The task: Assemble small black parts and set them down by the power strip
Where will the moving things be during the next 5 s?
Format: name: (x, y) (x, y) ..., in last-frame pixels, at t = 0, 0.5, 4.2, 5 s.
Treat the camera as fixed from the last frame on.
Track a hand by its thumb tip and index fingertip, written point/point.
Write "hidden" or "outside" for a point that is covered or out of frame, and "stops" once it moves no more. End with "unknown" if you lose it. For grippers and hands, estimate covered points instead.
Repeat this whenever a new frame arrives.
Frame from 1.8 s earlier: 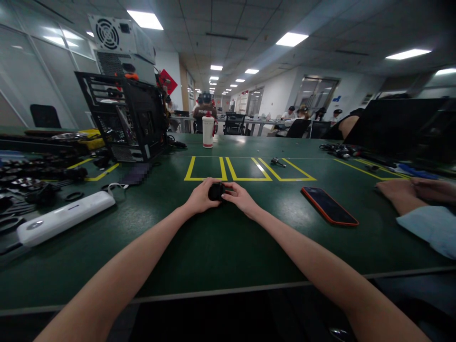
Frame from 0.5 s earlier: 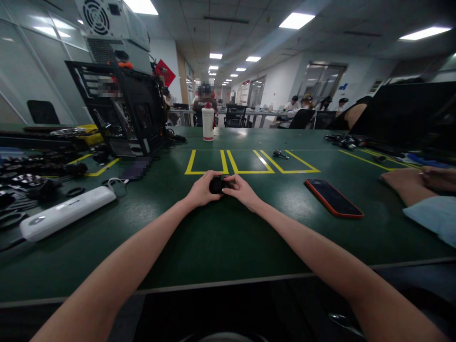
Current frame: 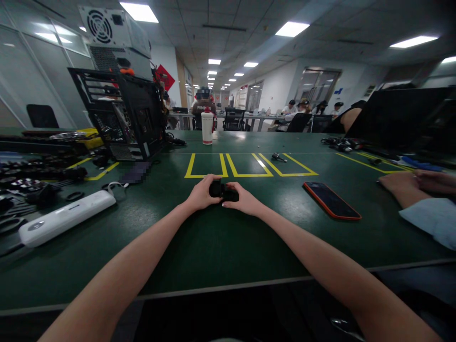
left hand: (221, 198)/(222, 179) (231, 197)/(228, 178) unknown
right hand: (225, 204)/(226, 185) (238, 196)/(236, 185) (253, 201)/(261, 206) (227, 187)/(224, 180)

